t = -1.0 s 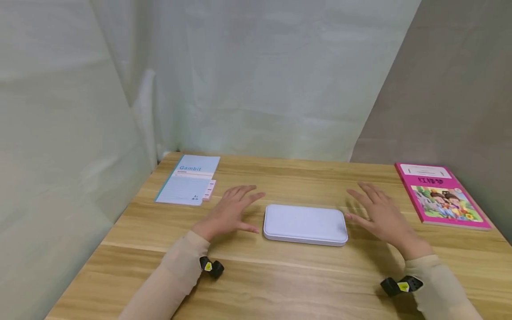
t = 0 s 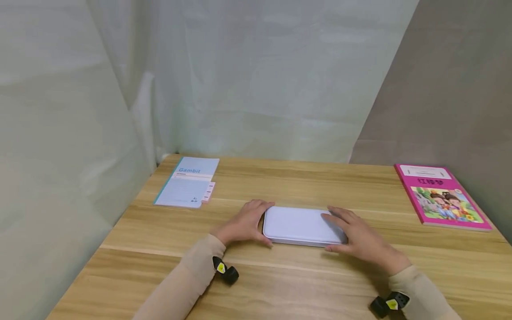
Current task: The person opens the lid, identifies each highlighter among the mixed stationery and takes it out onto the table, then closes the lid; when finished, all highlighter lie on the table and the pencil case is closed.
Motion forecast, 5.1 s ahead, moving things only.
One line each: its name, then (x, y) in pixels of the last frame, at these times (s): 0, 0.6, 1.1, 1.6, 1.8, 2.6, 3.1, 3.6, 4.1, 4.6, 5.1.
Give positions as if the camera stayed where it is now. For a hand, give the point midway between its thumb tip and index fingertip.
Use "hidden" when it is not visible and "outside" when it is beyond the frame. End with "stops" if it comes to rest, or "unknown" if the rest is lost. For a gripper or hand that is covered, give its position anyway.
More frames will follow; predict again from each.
pale lavender pencil case with hinged lid: (305, 226) (304, 226) (304, 226) (304, 225) (304, 225) (306, 228) (306, 227) (306, 226) (305, 220) (305, 216) (306, 215)
right hand: (316, 231) (314, 231) (314, 232) (314, 231) (314, 231) (317, 227) (319, 221) (323, 210) (326, 198) (325, 193) (325, 194)

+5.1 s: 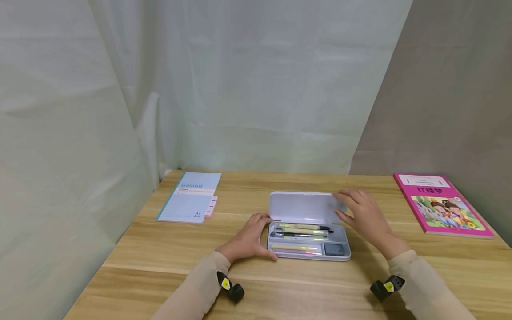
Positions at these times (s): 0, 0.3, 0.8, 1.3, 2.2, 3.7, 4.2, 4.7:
right hand: (327, 205) (326, 204) (325, 205) (321, 205) (318, 209) (326, 208) (323, 218) (320, 228)

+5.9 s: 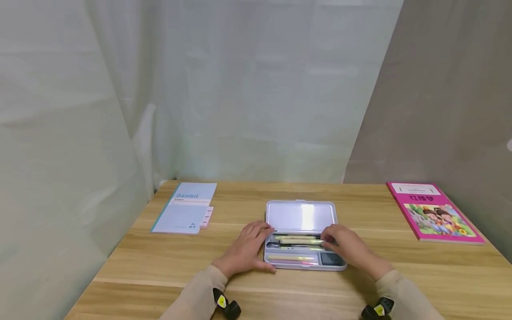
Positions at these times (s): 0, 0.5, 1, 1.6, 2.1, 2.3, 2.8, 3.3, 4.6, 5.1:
pale yellow highlighter: (302, 241) (311, 239) (330, 232) (350, 231) (360, 232) (362, 232) (364, 237) (364, 238) stops
right hand: (314, 244) (325, 238) (344, 233) (364, 233) (374, 234) (377, 235) (376, 238) (375, 240) (353, 219) (325, 229)

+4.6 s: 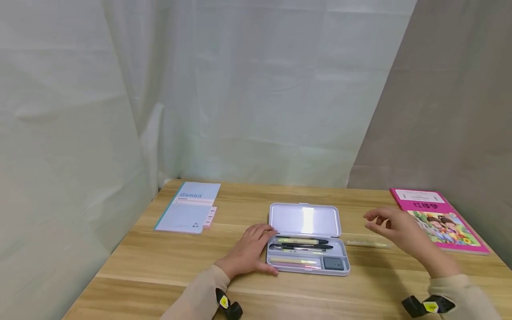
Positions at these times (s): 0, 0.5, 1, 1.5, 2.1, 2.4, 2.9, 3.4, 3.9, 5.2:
pale yellow highlighter: (301, 241) (301, 241) (301, 241) (300, 241) (299, 241) (300, 239) (304, 237) (314, 236) (329, 239) (367, 248)
right hand: (357, 223) (329, 233) (311, 243) (304, 245) (305, 245) (306, 243) (313, 240) (324, 240) (340, 243) (380, 255)

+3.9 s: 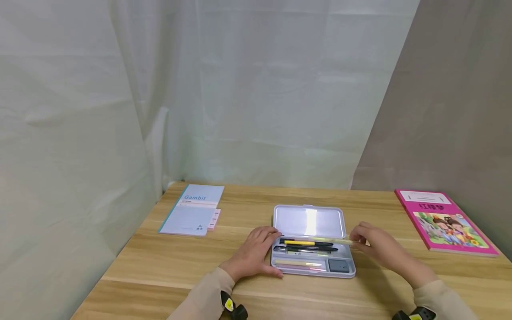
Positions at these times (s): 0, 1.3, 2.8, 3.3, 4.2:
pale yellow highlighter: (334, 241) (373, 250) (375, 256) (376, 257) (385, 258)
right hand: (344, 245) (386, 257) (386, 261) (386, 261) (359, 249)

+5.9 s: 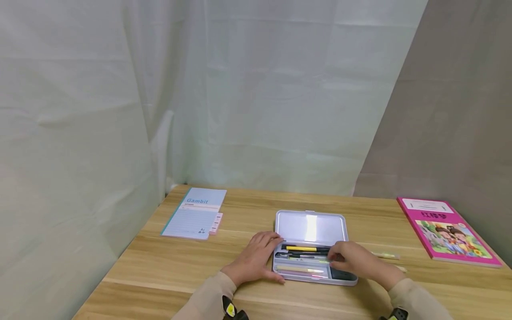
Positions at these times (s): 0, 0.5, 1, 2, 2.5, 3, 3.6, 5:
pale yellow and white highlighter: (310, 260) (310, 260) (311, 260) (322, 253) (337, 249) (353, 245) (365, 241) (375, 247)
right hand: (321, 266) (322, 265) (321, 264) (333, 253) (348, 249) (365, 245) (377, 240) (386, 248)

